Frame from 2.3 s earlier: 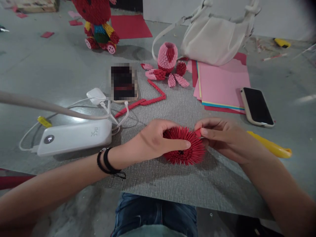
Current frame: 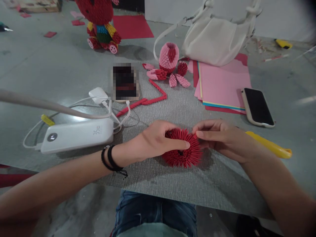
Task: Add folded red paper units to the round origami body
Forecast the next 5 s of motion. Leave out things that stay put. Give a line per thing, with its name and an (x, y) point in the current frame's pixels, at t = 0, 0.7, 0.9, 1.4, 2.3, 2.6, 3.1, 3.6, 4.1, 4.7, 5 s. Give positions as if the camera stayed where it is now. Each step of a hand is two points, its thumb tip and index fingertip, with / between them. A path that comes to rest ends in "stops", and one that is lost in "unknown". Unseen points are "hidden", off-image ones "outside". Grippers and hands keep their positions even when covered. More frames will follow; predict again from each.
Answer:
round red origami body: (181, 148) (181, 141) (181, 139) (184, 139) (186, 146) (185, 147) (185, 140) (183, 141) (181, 141) (180, 140) (185, 144)
folded red paper unit: hidden hidden hidden hidden hidden hidden (202, 129) (200, 131) (195, 133) hidden hidden
left hand: (193, 146)/(186, 146) (191, 144)/(186, 139) (193, 142)/(188, 137) (196, 144)/(193, 137) (195, 154)/(194, 146) (196, 156)/(194, 146) (196, 144)/(191, 138) (193, 144)/(188, 140) (193, 143)/(188, 140) (193, 142)/(186, 138) (195, 147)/(191, 142)
right hand: (193, 135)/(193, 135) (189, 133)/(191, 135) (192, 130)/(192, 132) (197, 126)/(193, 133) (198, 135)/(196, 136) (197, 133)/(194, 135) (202, 126)/(200, 124) (200, 129)/(199, 128) (193, 137)/(195, 131) (191, 134)/(195, 136) (199, 129)/(195, 122)

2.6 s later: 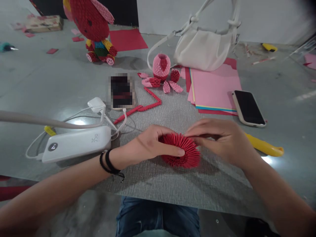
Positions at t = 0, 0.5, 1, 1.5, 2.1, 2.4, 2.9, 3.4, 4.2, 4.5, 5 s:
round red origami body: (179, 151) (178, 144) (178, 145) (176, 145) (175, 144) (179, 148) (180, 151) (177, 148) (177, 150) stops
folded red paper unit: hidden (193, 133) (192, 135) (188, 137) hidden hidden hidden hidden hidden hidden hidden
folded red paper unit: hidden hidden hidden hidden hidden hidden hidden (198, 131) (192, 134) stops
left hand: (189, 158)/(188, 150) (188, 147)/(185, 141) (187, 147)/(182, 144) (187, 147)/(182, 144) (186, 146)/(181, 142) (188, 151)/(185, 145) (189, 159)/(191, 149) (187, 149)/(185, 144) (189, 151)/(184, 148) (188, 155)/(184, 151) (187, 153)/(181, 150)
right hand: (190, 137)/(186, 139) (193, 130)/(192, 128) (192, 133)/(192, 132) (186, 141)/(188, 135) (184, 138)/(188, 139) (191, 133)/(187, 127) (187, 138)/(185, 138) (198, 128)/(198, 126) (192, 131)/(191, 131) (190, 132)/(190, 133) (190, 133)/(190, 133)

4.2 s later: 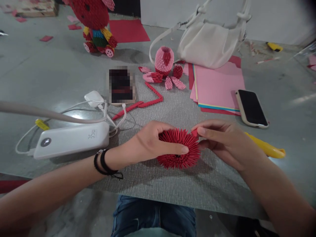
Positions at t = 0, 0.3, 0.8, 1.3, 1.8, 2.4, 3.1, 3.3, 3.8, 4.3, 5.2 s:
round red origami body: (178, 149) (178, 149) (177, 149) (177, 149) (176, 149) (177, 149) (181, 151) (180, 151) (181, 139) (183, 141) (181, 141)
folded red paper unit: (195, 133) (193, 134) (193, 134) (193, 134) (193, 137) (189, 139) hidden hidden hidden hidden hidden
folded red paper unit: hidden hidden hidden hidden hidden hidden hidden hidden (203, 125) (197, 134) (194, 134)
left hand: (192, 151)/(186, 148) (190, 154)/(185, 150) (189, 152)/(183, 150) (188, 152)/(183, 150) (186, 154)/(183, 150) (189, 153)/(181, 150) (193, 156)/(193, 150) (191, 157)/(194, 148) (187, 142)/(181, 132) (188, 145)/(185, 132) (188, 140)/(185, 135)
right hand: (195, 129)/(194, 129) (193, 131)/(193, 131) (193, 132)/(192, 131) (193, 131)/(192, 132) (191, 134)/(190, 135) (186, 139)/(189, 141) (193, 138)/(188, 135) (191, 138)/(187, 140) (203, 123)/(202, 121) (196, 132)/(195, 130) (194, 133)/(193, 132)

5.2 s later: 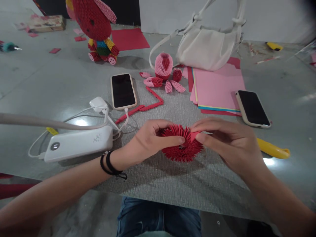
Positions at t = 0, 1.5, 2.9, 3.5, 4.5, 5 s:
round red origami body: (181, 143) (181, 146) (184, 152) (186, 154) (181, 151) (181, 153)
left hand: (188, 141)/(185, 137) (189, 149)/(186, 142) (189, 154)/(190, 143) (188, 164)/(194, 150) (188, 156)/(184, 150) (187, 162)/(189, 153)
right hand: (194, 135)/(193, 134) (186, 140)/(188, 139) (189, 136)/(184, 136) (190, 135)/(190, 135) (192, 133)/(192, 132) (190, 137)/(191, 136)

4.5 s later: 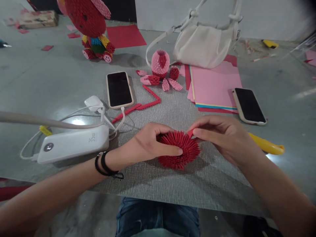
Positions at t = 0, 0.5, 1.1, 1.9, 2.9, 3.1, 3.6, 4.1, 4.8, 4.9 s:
round red origami body: (178, 149) (178, 152) (177, 159) (175, 159) (174, 155) (175, 155) (182, 152) (181, 147) (179, 150) (179, 149)
folded red paper unit: (191, 133) (189, 135) (188, 138) (186, 141) hidden hidden hidden hidden hidden hidden
left hand: (185, 154)/(181, 149) (184, 160)/(186, 152) (186, 162)/(183, 156) (186, 162)/(183, 157) (183, 159)/(181, 154) (183, 159)/(180, 153) (185, 158)/(190, 145) (186, 154)/(187, 143) (186, 154)/(185, 146) (185, 154)/(185, 147)
right hand: (189, 131)/(189, 131) (187, 136)/(188, 134) (185, 135)/(186, 138) (184, 141)/(186, 142) (179, 144)/(181, 146) (181, 141)/(181, 145) (183, 137)/(181, 137) (186, 132)/(185, 129) (196, 133)/(195, 129) (195, 136)/(193, 133)

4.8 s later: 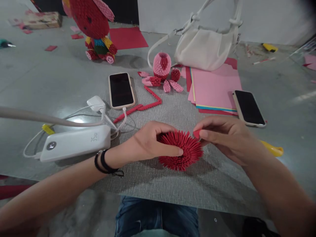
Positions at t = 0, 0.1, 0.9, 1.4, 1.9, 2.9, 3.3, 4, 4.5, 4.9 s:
round red origami body: (180, 150) (179, 150) (175, 149) (174, 151) (174, 153) (174, 153) (174, 152) (175, 147) (175, 147) (180, 150)
folded red paper unit: (197, 134) (196, 136) (192, 138) (192, 142) (193, 143) (192, 141) (189, 143) hidden hidden hidden
left hand: (186, 154)/(185, 147) (185, 155)/(186, 147) (189, 152)/(184, 150) (187, 155)/(185, 150) (188, 156)/(186, 152) (188, 154)/(185, 151) (188, 155)/(183, 153) (186, 152)/(177, 151) (187, 150)/(178, 148) (188, 157)/(191, 148)
right hand: (196, 134)/(196, 130) (195, 137)/(194, 134) (191, 137)/(190, 137) (190, 142)/(189, 139) (192, 143)/(190, 143) (191, 140)/(191, 139) (188, 145)/(188, 143) (184, 142)/(186, 145) (184, 138)/(187, 143) (187, 141)/(183, 137)

